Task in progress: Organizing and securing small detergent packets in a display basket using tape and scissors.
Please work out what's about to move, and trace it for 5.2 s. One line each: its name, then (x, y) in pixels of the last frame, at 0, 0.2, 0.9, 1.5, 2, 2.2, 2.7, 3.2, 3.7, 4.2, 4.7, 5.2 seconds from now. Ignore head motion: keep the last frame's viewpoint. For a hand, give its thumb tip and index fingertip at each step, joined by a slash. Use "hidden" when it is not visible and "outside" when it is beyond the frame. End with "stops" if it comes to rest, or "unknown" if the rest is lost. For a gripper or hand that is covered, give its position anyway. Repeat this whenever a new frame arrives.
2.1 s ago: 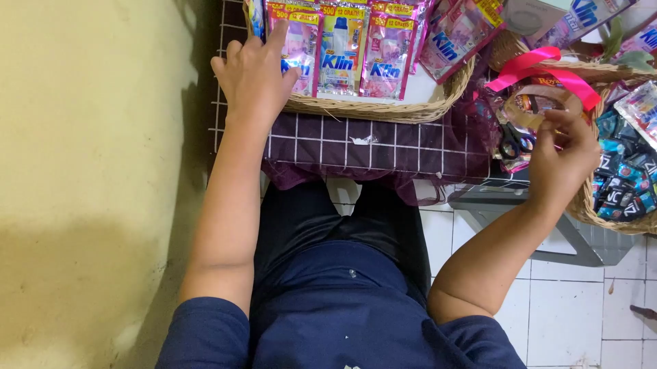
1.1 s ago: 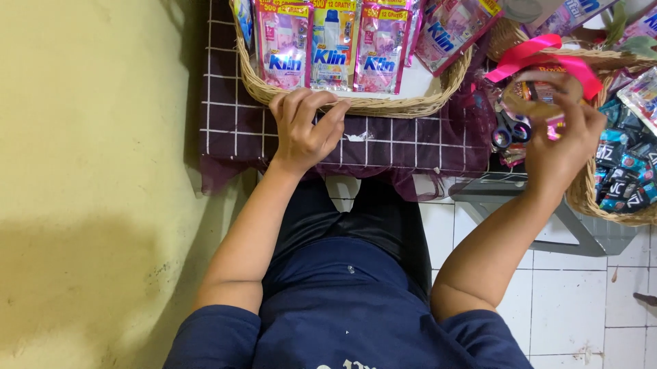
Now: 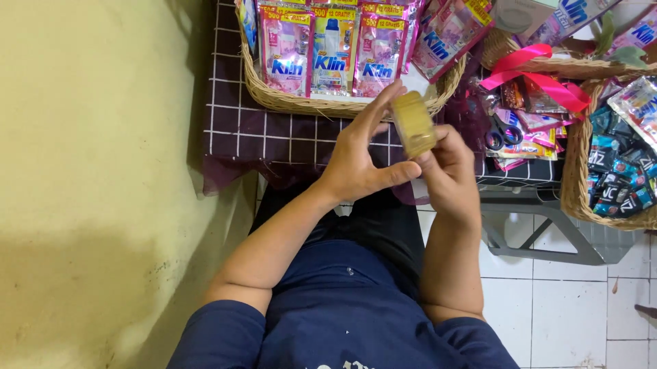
roll of clear yellowish tape: (415, 124) (402, 131) (401, 143) (401, 142) (399, 139) (396, 141) (392, 146) (390, 153) (390, 165) (392, 159) (396, 149) (395, 151)
left hand: (424, 171)/(397, 79) (416, 166)/(394, 93) (404, 152)/(403, 130) (395, 145)/(391, 132) (394, 144)/(388, 137) (387, 137)/(392, 115) (400, 162)/(398, 128) (414, 178)/(399, 142) (409, 175)/(406, 151) (399, 176)/(408, 148) (406, 172)/(413, 137) (400, 158)/(406, 132)
right hand: (417, 150)/(415, 147) (407, 159)/(408, 151) (415, 150)/(406, 146) (412, 146)/(401, 144) (408, 144)/(399, 146) (404, 148)/(397, 151) (419, 146)/(402, 152) (415, 153)/(398, 147) (394, 178)/(397, 165) (403, 175)/(403, 167) (403, 160)/(402, 159) (416, 141)/(398, 151)

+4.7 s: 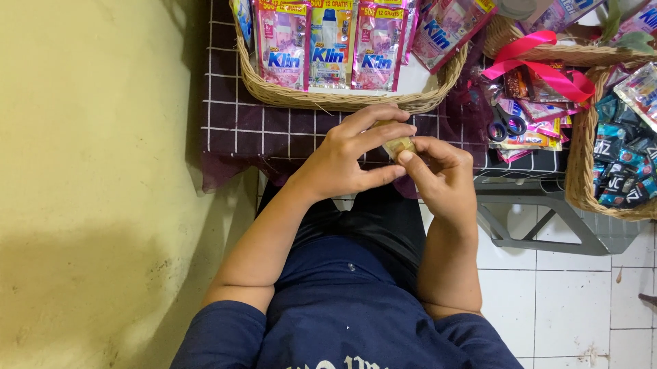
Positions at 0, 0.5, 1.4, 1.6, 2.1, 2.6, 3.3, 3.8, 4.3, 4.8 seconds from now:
roll of clear yellowish tape: (396, 145) (396, 146) (404, 126) (406, 124) (410, 124) (401, 129) (396, 133) (396, 136) (389, 144) (386, 151)
left hand: (407, 168)/(414, 132) (400, 154)/(407, 127) (397, 134)/(395, 117) (390, 132)/(387, 126) (384, 128)/(382, 129) (370, 127)/(373, 138) (392, 142)/(384, 120) (382, 132)/(376, 137) (371, 128)/(367, 135) (366, 130)/(363, 128)
right hand: (404, 156)/(403, 155) (418, 136)/(399, 146) (399, 141)/(400, 127) (394, 140)/(396, 126) (394, 138)/(396, 127) (395, 137)/(392, 127) (405, 139)/(400, 127) (397, 143)/(393, 132) (400, 147)/(393, 138) (515, 126)/(525, 108)

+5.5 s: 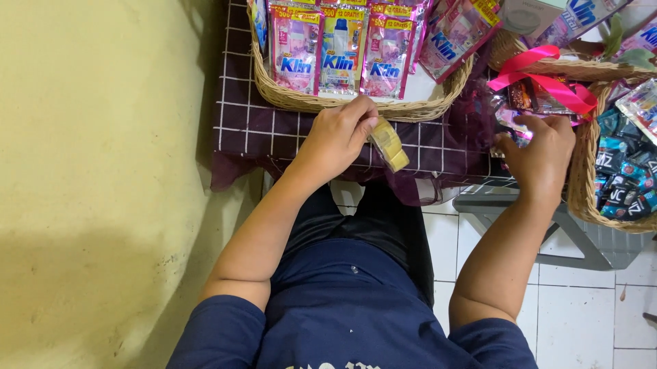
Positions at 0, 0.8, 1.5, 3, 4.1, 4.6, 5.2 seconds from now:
roll of clear yellowish tape: (388, 145) (386, 143) (385, 144) (386, 148) (383, 147) (380, 152) (370, 162)
black-handled scissors: (505, 131) (528, 159) (464, 148) (455, 136) hidden (506, 123) (506, 123)
left hand: (372, 120)/(370, 119) (373, 117)/(371, 116) (379, 116)/(378, 118) (388, 118)/(386, 119) (386, 116)/(385, 116) (384, 122)/(378, 118) (361, 175)/(359, 154)
right hand: (500, 141)/(520, 121) (552, 189)/(550, 167) (486, 188)/(483, 142) (489, 153)/(469, 122) (460, 110)/(459, 94) (391, 119)/(390, 127) (372, 77)/(376, 67)

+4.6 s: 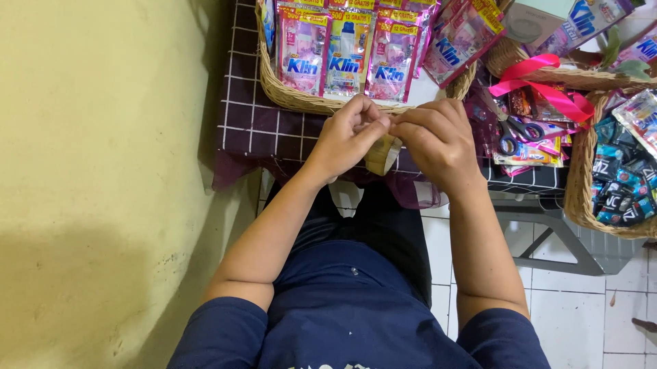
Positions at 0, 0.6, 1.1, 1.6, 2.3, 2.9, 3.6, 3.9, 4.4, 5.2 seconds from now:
roll of clear yellowish tape: (382, 154) (361, 166) (339, 199) (336, 196) (334, 193) (336, 192) (372, 160) (382, 152) (391, 138) (410, 117)
left hand: (386, 124)/(380, 120) (362, 176)/(361, 155) (348, 202)/(364, 189) (347, 203)/(364, 191) (348, 202)/(363, 190) (349, 198)/(363, 186) (353, 150)/(359, 129) (352, 144)/(351, 121) (361, 140)/(374, 115) (363, 144)/(375, 108)
right hand: (394, 122)/(394, 129) (376, 80)/(380, 70) (330, 91)/(335, 67) (325, 96)/(339, 77) (335, 93)/(345, 86) (362, 82)/(362, 77) (405, 152)/(394, 129) (387, 150)/(390, 130) (399, 138)/(402, 123) (427, 121)/(432, 107)

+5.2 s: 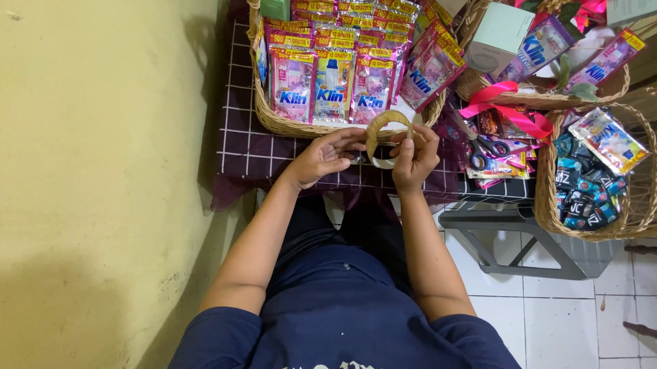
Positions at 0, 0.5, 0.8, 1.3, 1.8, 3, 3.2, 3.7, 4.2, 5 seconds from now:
roll of clear yellowish tape: (389, 139) (414, 126) (483, 115) (453, 111) stops
yellow and blue Klin detergent packet: (608, 140) (608, 140) (608, 140) (608, 140) (610, 141) (605, 144) (607, 138) (469, 81) (398, 85) (370, 100)
right hand: (411, 140)/(414, 126) (445, 135)/(451, 126) (491, 128)/(509, 131) (476, 123)/(507, 110) (613, 157)/(638, 164) (636, 161)/(629, 158) (635, 163)/(633, 157) (502, 83)/(507, 85) (427, 75)/(442, 72) (389, 85)/(402, 82)

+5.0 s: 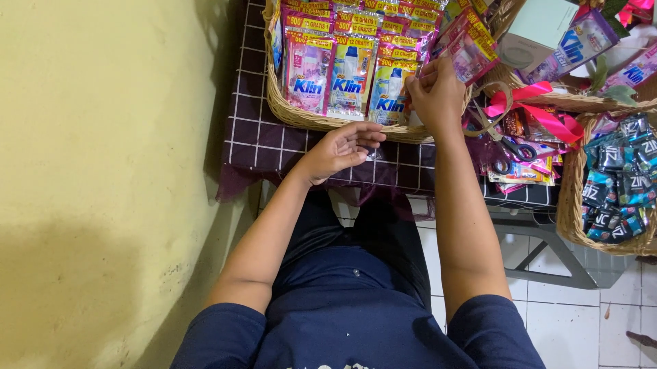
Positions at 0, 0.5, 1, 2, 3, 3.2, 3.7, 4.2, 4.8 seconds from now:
roll of clear yellowish tape: (487, 110) (487, 110) (487, 110) (487, 110) (487, 110) (487, 110) (532, 110) (412, 146) (398, 156)
left hand: (364, 159)/(380, 129) (383, 112)/(400, 85) (391, 99)/(387, 68) (388, 99)/(389, 68) (370, 154)/(379, 149) (369, 154)/(378, 148) (371, 156)/(380, 144) (396, 158)/(389, 111) (364, 142)/(379, 126)
right hand: (411, 78)/(424, 75) (406, 87)/(411, 57) (406, 90)/(409, 59) (408, 84)/(415, 56) (530, 129)/(541, 120) (504, 121)/(517, 118) (541, 122)/(547, 109) (436, 131)/(434, 125) (425, 156)/(415, 134)

